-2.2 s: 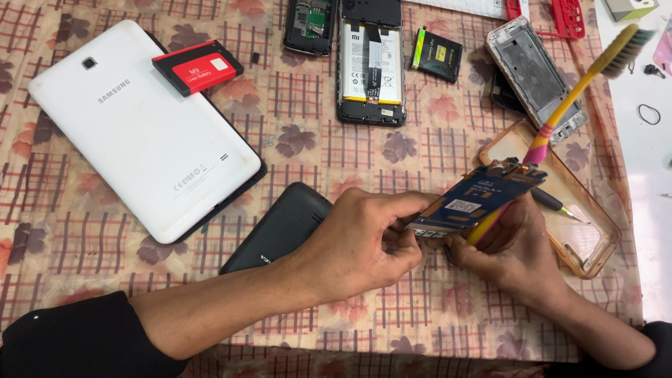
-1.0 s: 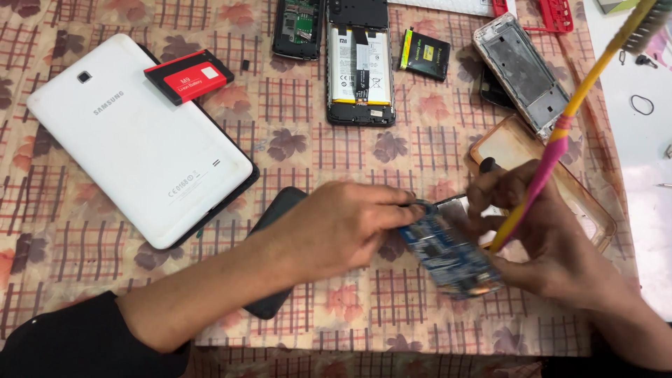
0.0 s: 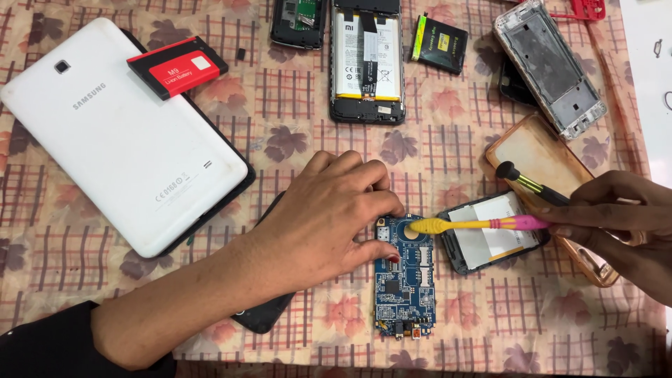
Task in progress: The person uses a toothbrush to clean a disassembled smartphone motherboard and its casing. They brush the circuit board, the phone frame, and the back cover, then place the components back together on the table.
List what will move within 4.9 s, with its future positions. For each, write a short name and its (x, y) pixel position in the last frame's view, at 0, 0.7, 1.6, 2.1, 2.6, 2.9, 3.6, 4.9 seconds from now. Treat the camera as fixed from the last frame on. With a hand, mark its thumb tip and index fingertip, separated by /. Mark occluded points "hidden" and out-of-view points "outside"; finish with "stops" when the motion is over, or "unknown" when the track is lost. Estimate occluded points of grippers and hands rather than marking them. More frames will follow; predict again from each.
yellow and pink toothbrush: (509, 223) (498, 224) (474, 227) (490, 226) (472, 228) (475, 227) (492, 221) (509, 215)
left hand: (390, 268)/(384, 215) (392, 267)/(383, 216) (389, 265)/(367, 215) (388, 265)/(370, 207) (389, 263)/(377, 195) (390, 263)/(380, 196) (391, 263)/(383, 188) (390, 264)/(377, 196)
right hand: (564, 229)/(547, 216) (553, 235)/(534, 220) (535, 240)/(520, 219) (534, 238)/(512, 222) (529, 242)/(512, 227) (534, 248)/(517, 231) (545, 231)/(525, 218) (568, 221)/(560, 216)

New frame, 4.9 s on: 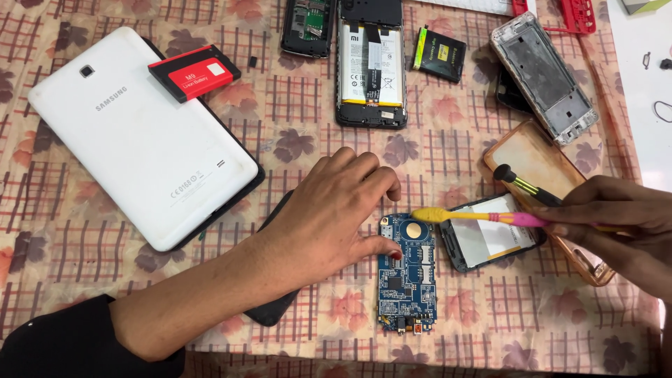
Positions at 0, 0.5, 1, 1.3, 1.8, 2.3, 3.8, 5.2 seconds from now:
yellow and pink toothbrush: (507, 218) (516, 221) (516, 242) (519, 243) (510, 251) (509, 247) (503, 251) (503, 267)
left hand: (392, 263)/(381, 197) (392, 262)/(380, 200) (395, 224)/(386, 209) (394, 224)/(387, 209) (391, 223)/(391, 203) (390, 222)/(391, 202) (390, 221)/(390, 201) (390, 216)/(388, 199)
right hand: (565, 225)/(556, 219) (570, 231)/(554, 221) (575, 249)/(553, 235) (567, 247)/(552, 235) (571, 251)/(546, 241) (567, 247)/(540, 237) (564, 256)/(541, 240) (561, 265)/(541, 252)

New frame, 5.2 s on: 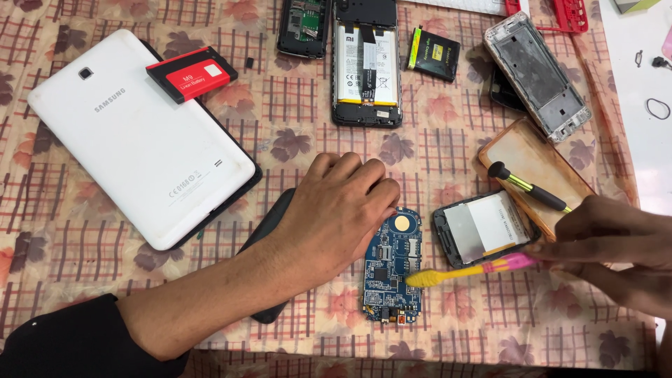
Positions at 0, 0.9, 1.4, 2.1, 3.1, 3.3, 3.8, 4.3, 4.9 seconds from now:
yellow and pink toothbrush: (500, 265) (515, 249) (537, 253) (481, 250) (479, 257) (489, 249) (480, 248) (480, 252) (535, 200)
left hand: (387, 215)/(384, 198) (388, 222)/(380, 206) (369, 282)/(393, 268) (368, 275)/(372, 250) (369, 272)/(383, 243) (370, 273)/(383, 244) (369, 272)/(383, 246) (368, 268)/(383, 246) (403, 253)/(380, 233)
right hand: (557, 262)/(537, 250) (560, 260)/(556, 265) (581, 255)/(567, 238) (535, 255)/(520, 237) (537, 262)/(520, 246) (552, 252)/(529, 239) (541, 257)/(520, 238) (539, 264)/(517, 246) (568, 214)/(563, 201)

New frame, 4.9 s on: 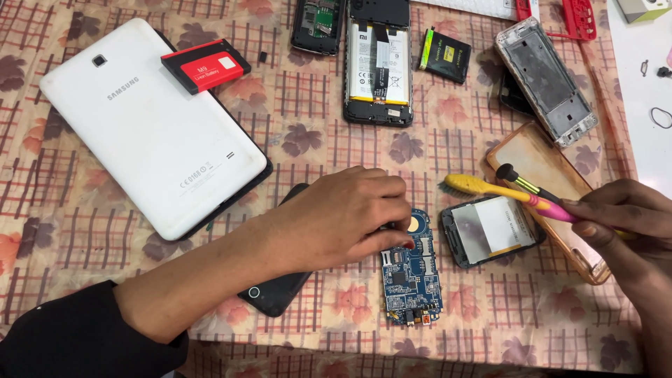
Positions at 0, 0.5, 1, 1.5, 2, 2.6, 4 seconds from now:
yellow and pink toothbrush: (541, 204) (539, 206) (539, 206) (452, 361) (475, 270) (489, 256) (494, 268)
left hand: (412, 251)/(389, 231) (405, 300)/(359, 261) (389, 266)/(389, 245) (402, 260)/(395, 239) (386, 251)/(397, 240) (388, 250)/(394, 238) (389, 249)/(396, 233)
right hand: (573, 219)/(568, 205) (579, 221)/(573, 202) (563, 234)/(546, 220) (473, 349)/(475, 321) (531, 265)/(510, 249) (562, 275)/(521, 240) (553, 265)/(536, 250)

